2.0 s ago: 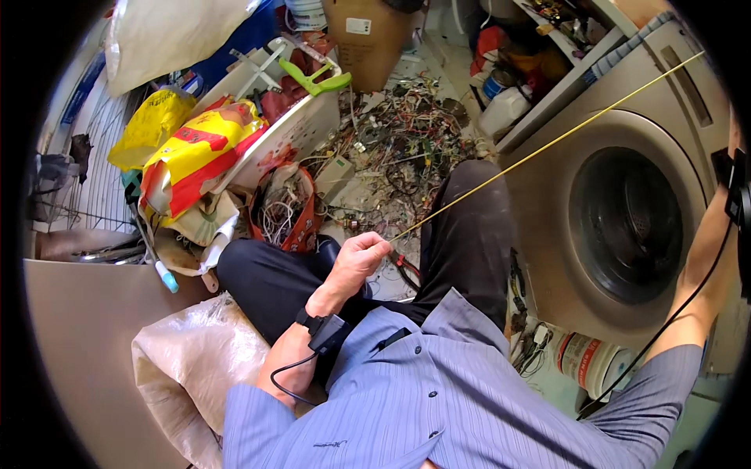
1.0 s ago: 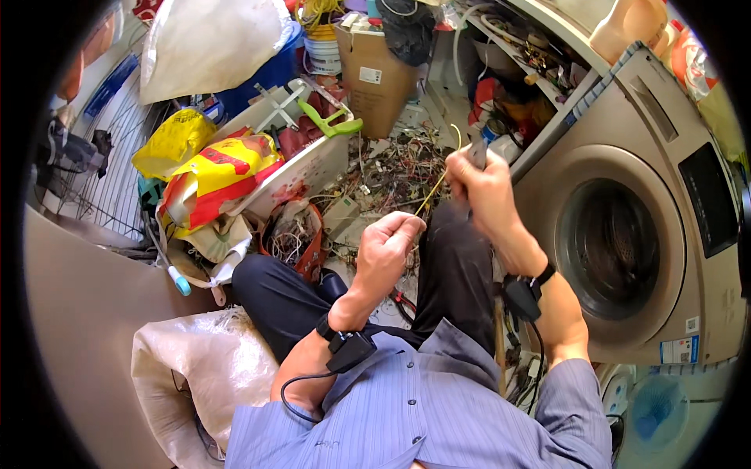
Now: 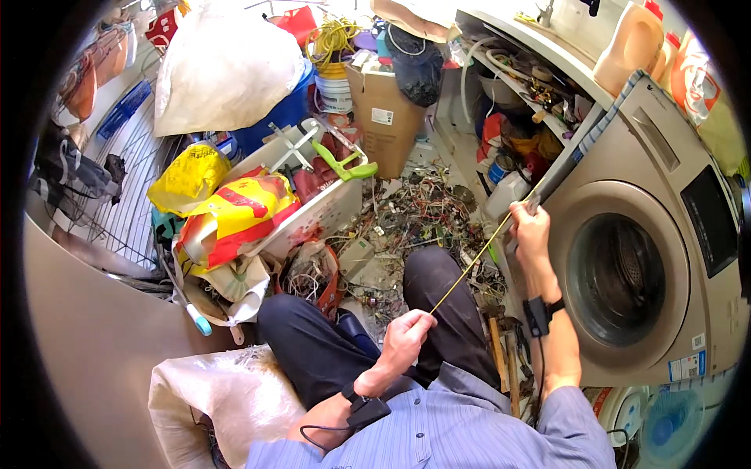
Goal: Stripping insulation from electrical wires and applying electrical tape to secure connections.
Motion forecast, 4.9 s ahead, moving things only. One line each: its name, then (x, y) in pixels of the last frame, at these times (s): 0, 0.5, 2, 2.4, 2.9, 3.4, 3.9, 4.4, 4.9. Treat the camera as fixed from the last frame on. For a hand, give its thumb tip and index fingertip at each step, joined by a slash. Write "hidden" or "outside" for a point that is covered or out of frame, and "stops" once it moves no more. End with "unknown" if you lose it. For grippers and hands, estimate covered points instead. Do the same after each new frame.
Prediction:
yellow electrical wire: (479, 257) (445, 261) (467, 261) (469, 263) (464, 271) (457, 290) (462, 289) (478, 274) (469, 284)
metal utility knife: (530, 209) (488, 230) (463, 278) (464, 278) (467, 277) (473, 276) (480, 277) stops
left hand: (430, 316)/(435, 327) (418, 327)/(411, 330) (454, 277)/(448, 286) (457, 279)/(450, 288) (446, 295)/(441, 300) (423, 328)/(416, 333) (420, 342)/(418, 345) (460, 293)/(459, 300) (436, 322)/(435, 329)
right hand: (514, 203)/(516, 209) (482, 210)/(479, 219) (466, 286)/(469, 269) (467, 287)/(469, 268) (470, 286)/(471, 268) (475, 288)/(478, 270) (482, 287)/(486, 270) stops

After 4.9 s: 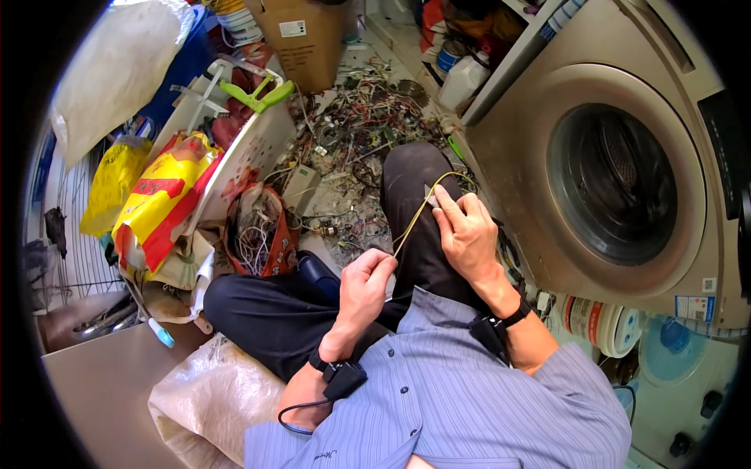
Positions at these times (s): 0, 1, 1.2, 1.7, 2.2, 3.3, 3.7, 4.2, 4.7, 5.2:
yellow electrical wire: (422, 205) (424, 201) (432, 190) (421, 216) (399, 236) (312, 226) (356, 172) (365, 187) (392, 159) (412, 155)
metal utility knife: (434, 199) (434, 197) (434, 198) (437, 197) (443, 196) (397, 196) (404, 133) (383, 163) (450, 105) (460, 101)
left hand: (392, 260)/(393, 268) (415, 238)/(416, 243) (418, 219)/(419, 228) (396, 271)/(396, 280) (369, 294)/(373, 304) (228, 232)/(233, 220) (297, 249)/(300, 259) (360, 185)/(370, 197) (340, 199)/(351, 210) (373, 204)/(379, 211)
right hand: (438, 212)/(440, 188) (438, 211)/(440, 188) (439, 211)/(441, 188) (440, 210)/(443, 187) (447, 208)/(449, 187) (382, 219)/(380, 219) (392, 162)/(392, 158) (377, 193)/(373, 181) (442, 127)/(444, 123) (453, 124)/(456, 119)

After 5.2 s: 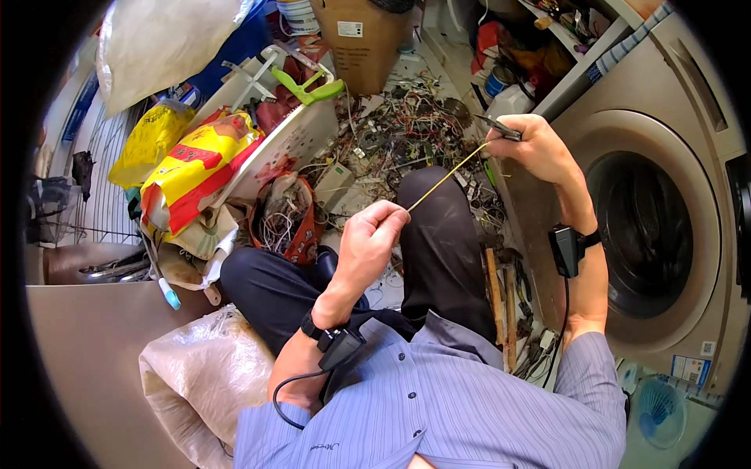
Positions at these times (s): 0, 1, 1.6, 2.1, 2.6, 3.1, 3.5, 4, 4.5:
yellow electrical wire: (449, 174) (426, 157) (423, 211) (419, 208) (425, 203) stops
metal utility knife: (503, 130) (528, 108) (444, 181) (435, 212) (419, 220) (422, 220) (421, 220) (422, 228) (424, 220)
left hand: (405, 214)/(409, 221) (386, 225)/(392, 235) (415, 225)/(419, 232) (409, 223)/(413, 233) (409, 228)/(413, 237) (414, 229)/(416, 237) (412, 235)/(413, 240) stops
right hand: (493, 151)/(497, 147) (521, 110)/(522, 114) (426, 194)/(431, 204) (437, 221)/(437, 201) (427, 233)/(428, 212) (430, 229)/(431, 210) (429, 232)/(430, 212) (435, 238)/(433, 216) (434, 232)/(432, 211)

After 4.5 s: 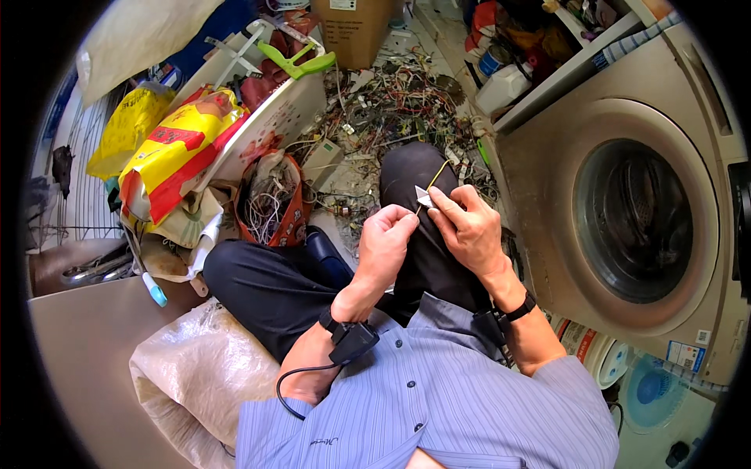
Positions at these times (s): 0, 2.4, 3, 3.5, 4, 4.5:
yellow electrical wire: (432, 183) (441, 222) (448, 196) (451, 197) (442, 214) (431, 228)
metal utility knife: (426, 199) (459, 196) stops
left hand: (416, 216)/(418, 222) (382, 286)/(378, 265) (436, 217)/(429, 217) (431, 220)/(432, 222) (402, 264)/(405, 267) (369, 301)/(374, 304)
right hand: (436, 212)/(435, 190) (464, 210)/(468, 190) (462, 213)/(465, 191) (460, 215)/(464, 192) (463, 213)/(467, 192) (466, 214)/(470, 193)

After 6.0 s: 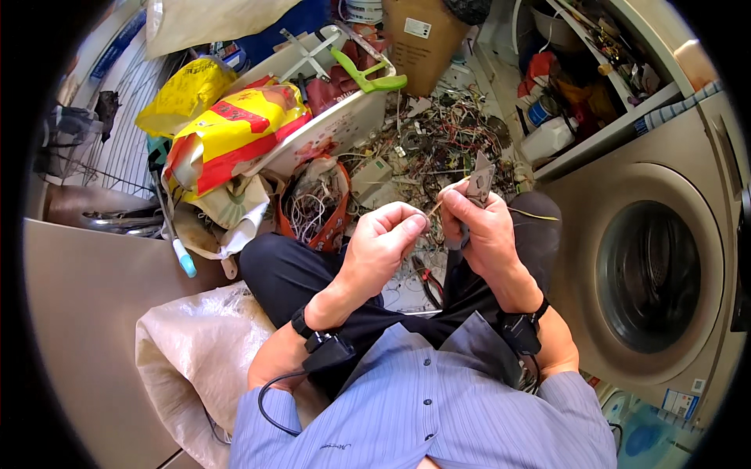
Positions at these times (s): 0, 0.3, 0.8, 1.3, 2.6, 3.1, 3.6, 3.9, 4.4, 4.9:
yellow electrical wire: (438, 205) (438, 200) (435, 194) (430, 195) (424, 216) (495, 201) (509, 235) (510, 250) (495, 256) (451, 220)
metal utility knife: (478, 188) (479, 186) (473, 188) (461, 190) (487, 192) (635, 198) (650, 236) (626, 233) (575, 221) (478, 242)
left hand: (421, 217)/(427, 225) (426, 205)/(432, 212) (426, 200)/(430, 204) (424, 196)/(429, 200) (365, 176)/(373, 182) (332, 167)/(337, 171) (287, 163)/(291, 169) (328, 164)/(330, 168) (453, 218)/(458, 220) (444, 207)/(452, 213)
right hand: (448, 194)/(445, 199) (451, 191)/(448, 197) (446, 191)/(443, 199) (439, 196)/(435, 200) (478, 181)/(468, 183) (608, 198)/(605, 204) (632, 227)/(627, 230) (610, 226)/(605, 224) (545, 219)/(543, 209) (473, 233)/(468, 216)

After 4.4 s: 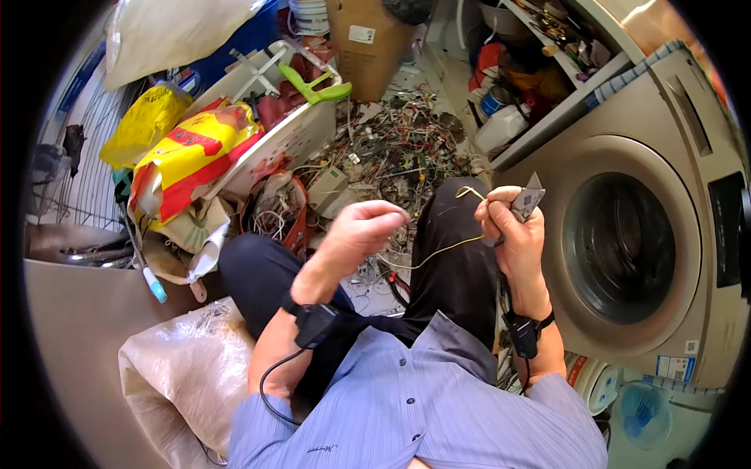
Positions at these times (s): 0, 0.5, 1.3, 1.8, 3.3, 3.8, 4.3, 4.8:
yellow electrical wire: (446, 249) (398, 218) (401, 225) (441, 227) (341, 220) (448, 250) (504, 237) (492, 259)
metal utility knife: (524, 203) (427, 237) (448, 209) (587, 196) (437, 243) (530, 239) (586, 236) (545, 255)
left hand: (401, 217)/(406, 219) (389, 207)/(398, 212) (378, 204)/(386, 211) (262, 172)/(273, 177) (198, 126)/(204, 128) (157, 138)/(165, 134) (116, 138)/(117, 136) (79, 137)/(77, 135)
right hand: (493, 206)/(490, 196) (422, 229)/(413, 212) (423, 209)/(414, 214) (566, 199)/(559, 205) (418, 252)/(413, 238) (565, 241)/(565, 234) (587, 243)/(588, 238) (548, 260)/(550, 259)

